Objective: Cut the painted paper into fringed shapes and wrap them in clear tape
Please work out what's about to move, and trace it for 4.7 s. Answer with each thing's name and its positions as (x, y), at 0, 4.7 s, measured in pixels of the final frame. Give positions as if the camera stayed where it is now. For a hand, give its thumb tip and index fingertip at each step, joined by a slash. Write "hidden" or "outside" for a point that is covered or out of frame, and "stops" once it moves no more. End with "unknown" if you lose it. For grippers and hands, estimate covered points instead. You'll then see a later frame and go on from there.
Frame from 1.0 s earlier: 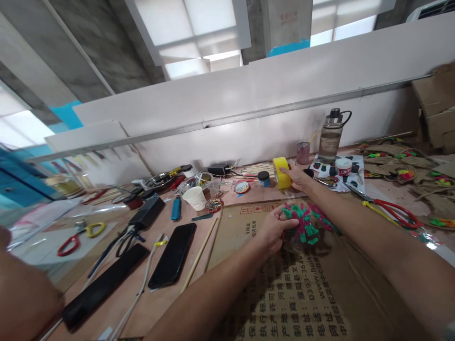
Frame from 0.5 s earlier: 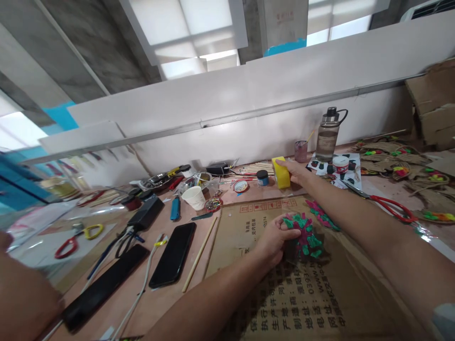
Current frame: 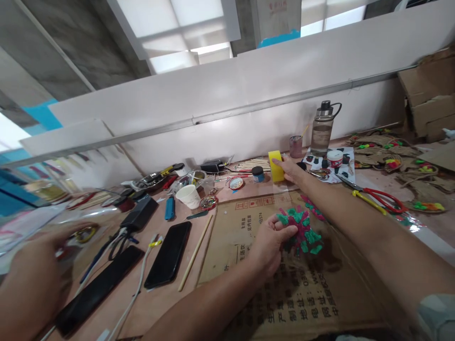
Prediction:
pink and green fringed cutout in clear tape: (301, 233) (301, 208)
scissors with red and yellow handles: (367, 194) (351, 244)
left hand: (305, 229)/(295, 221) (300, 207)/(291, 202)
right hand: (267, 158)/(270, 157) (341, 259)/(355, 259)

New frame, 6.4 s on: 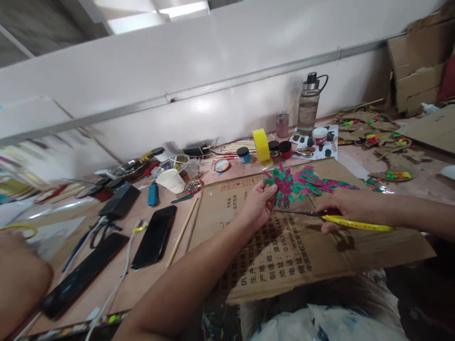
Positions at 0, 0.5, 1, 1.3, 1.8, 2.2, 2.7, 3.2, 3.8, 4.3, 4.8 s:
pink and green fringed cutout in clear tape: (284, 187) (281, 185) (278, 185) (276, 185) (273, 183) stops
scissors with red and yellow handles: (327, 217) (325, 220) (325, 217) (322, 211) (317, 210) (336, 205) (335, 213) (341, 201) (337, 207) stops
left hand: (282, 185)/(270, 186) (278, 184)/(269, 182) (274, 184)/(266, 182) (273, 184)/(265, 181) (271, 184)/(263, 180) stops
right hand: (319, 235)/(324, 229) (331, 232)/(325, 224) (322, 214)/(319, 217) (305, 222)/(299, 218) (309, 212)/(304, 209) (321, 199)/(316, 203) (313, 208)/(309, 210) (305, 223)/(302, 223) (294, 220)/(294, 221) (295, 205)/(297, 212) unknown

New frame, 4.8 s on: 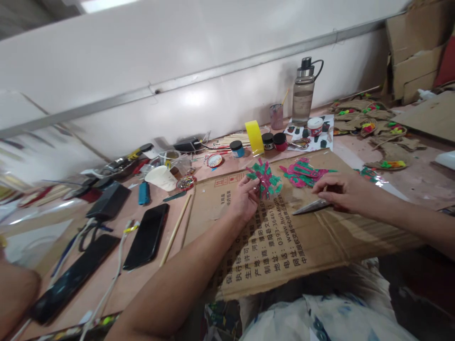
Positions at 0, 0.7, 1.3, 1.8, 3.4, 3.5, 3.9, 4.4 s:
pink and green fringed cutout in clear tape: (265, 178) (267, 181) (267, 182) (275, 185) (275, 204) (275, 204) (270, 212) (266, 216)
scissors with red and yellow handles: (326, 202) (326, 202) (326, 202) (326, 202) hidden hidden (338, 192) (321, 188)
left hand: (263, 180)/(257, 175) (264, 182)/(257, 178) (266, 183)/(257, 178) (271, 182)/(264, 181) (268, 185)/(267, 181) (268, 185)/(267, 181) (263, 191)/(263, 186) (261, 195)/(262, 192)

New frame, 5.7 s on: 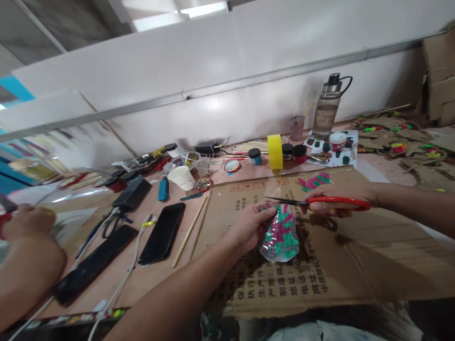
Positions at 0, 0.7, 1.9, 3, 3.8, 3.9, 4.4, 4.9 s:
pink and green fringed cutout in clear tape: (281, 233) (279, 235) (277, 237) (264, 254) (259, 195) (262, 189) (268, 185) (268, 184)
scissors with red and yellow handles: (316, 202) hidden (311, 206) (310, 212) (310, 233) stops
left hand: (279, 211)/(280, 209) (279, 213)/(279, 211) (278, 216)/(280, 213) (275, 232)/(273, 226) (261, 180)/(261, 176) (263, 176)/(263, 172) (272, 173)/(272, 169) (269, 172)/(271, 168)

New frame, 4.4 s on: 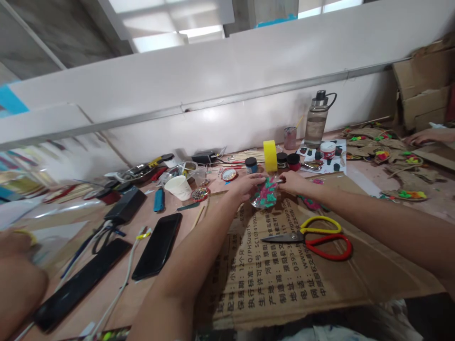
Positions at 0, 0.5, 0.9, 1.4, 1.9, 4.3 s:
left hand: (268, 181)/(268, 177) (266, 180)/(267, 175) (261, 183)/(261, 178) (259, 180)/(260, 177) (262, 182)/(264, 179) (273, 178)/(273, 176)
right hand: (274, 188)/(276, 188) (277, 189)/(276, 191) (274, 189)/(276, 190) (275, 181)/(277, 179) (279, 186)/(280, 181) (274, 159)/(277, 159)

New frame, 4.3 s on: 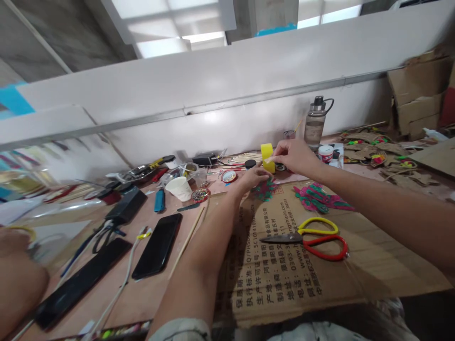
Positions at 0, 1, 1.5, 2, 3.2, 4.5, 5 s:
pink and green fringed cutout in clear tape: (264, 189) (266, 184) (260, 193) (267, 198) (270, 194) (281, 218) (281, 216)
left hand: (271, 180)/(271, 178) (272, 172)/(271, 171) (257, 180)/(255, 179) (261, 182)/(261, 183) (264, 184)/(266, 184) (271, 206)/(272, 208) (273, 204)/(275, 206)
right hand: (272, 161)/(275, 162) (276, 119)/(278, 117) (277, 148)/(281, 148) (283, 164)/(282, 163) (290, 184)/(280, 185) (298, 191)/(292, 191) (294, 196)/(289, 195)

